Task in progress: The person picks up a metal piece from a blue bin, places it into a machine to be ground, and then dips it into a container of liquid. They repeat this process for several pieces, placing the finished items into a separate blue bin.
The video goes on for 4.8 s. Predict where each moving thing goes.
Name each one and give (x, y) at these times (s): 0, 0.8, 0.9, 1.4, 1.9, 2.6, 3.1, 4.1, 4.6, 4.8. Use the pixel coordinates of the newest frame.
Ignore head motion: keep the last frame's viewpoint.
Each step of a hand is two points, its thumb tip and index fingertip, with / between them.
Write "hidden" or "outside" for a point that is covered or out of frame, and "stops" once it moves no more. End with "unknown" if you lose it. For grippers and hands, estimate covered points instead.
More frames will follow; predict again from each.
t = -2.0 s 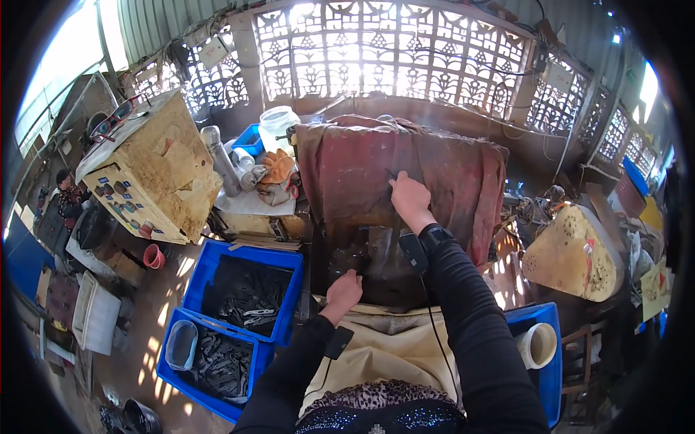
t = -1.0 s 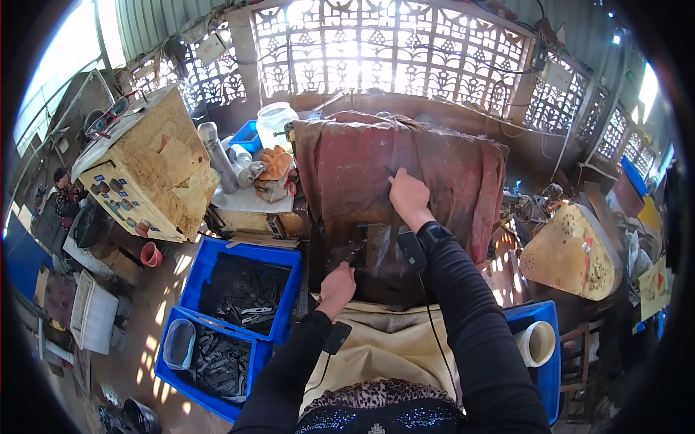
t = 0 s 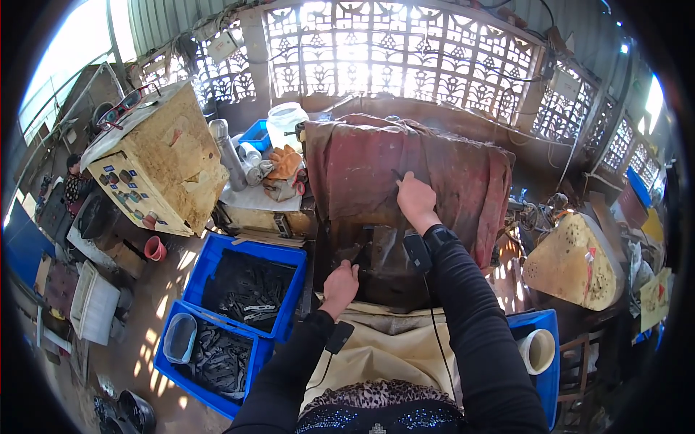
dark flat metal piece: (396, 175) (398, 273) (397, 286) (393, 353) (412, 313) (429, 265) (424, 265) (442, 251) (432, 252) (431, 261)
dark flat metal blade blanks: (357, 255) hidden hidden hidden (376, 260) (395, 283) (394, 281) (405, 281) (399, 281) (381, 272)
left hand: (356, 266)/(348, 271) (344, 266)/(349, 254) (349, 259)/(357, 250) (356, 270)/(361, 268) (359, 270)/(353, 270) (381, 290)/(386, 278) (388, 298)/(391, 275) (362, 292)/(365, 278) (387, 294)/(393, 289) (375, 285)/(379, 282)
right hand: (400, 183)/(409, 184) (404, 239)/(415, 236) (405, 266)/(414, 259) (395, 346)/(399, 338) (400, 333)/(403, 327) (417, 270)/(414, 269) (414, 271)/(414, 274) (428, 258)/(428, 261) (417, 260)/(417, 262) (424, 266)/(420, 262)

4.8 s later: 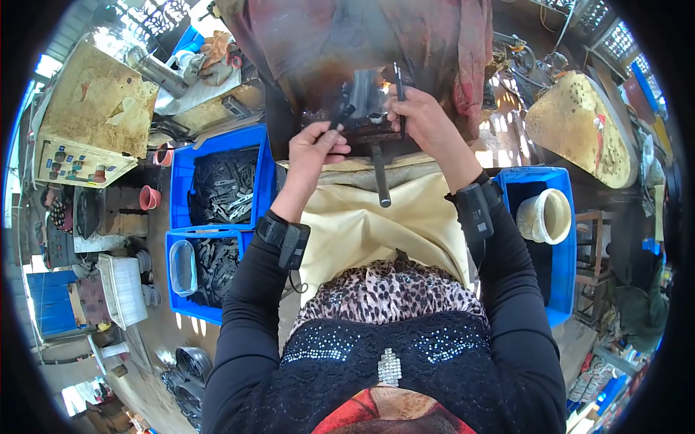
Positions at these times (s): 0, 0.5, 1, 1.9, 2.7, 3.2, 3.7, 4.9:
dark flat metal piece: (400, 92) (402, 96) (395, 186) (382, 211) (380, 222) (379, 167) (349, 23) (428, 99)
dark flat metal blade blanks: (341, 117) (324, 100) (360, 116) (358, 111) (357, 116) (306, 83) (303, 110) (326, 112)
grinder clamp with metal lever handle: (380, 173) (380, 173) (379, 168) (379, 167) (381, 173) (375, 134) hidden (365, 39)
left hand: (337, 134)/(343, 130) (321, 118)/(325, 113) (337, 118)/(344, 113) (336, 123)/(348, 118) (337, 128)/(349, 124) (313, 111)/(320, 96) (312, 137)/(312, 124) (319, 126)/(321, 122)
right hand: (391, 98)/(386, 95) (401, 106)/(394, 98) (383, 194)/(390, 180) (384, 219)/(378, 198) (386, 218)/(380, 204) (379, 174)/(373, 159) (350, 31)/(354, 22) (419, 117)/(427, 113)

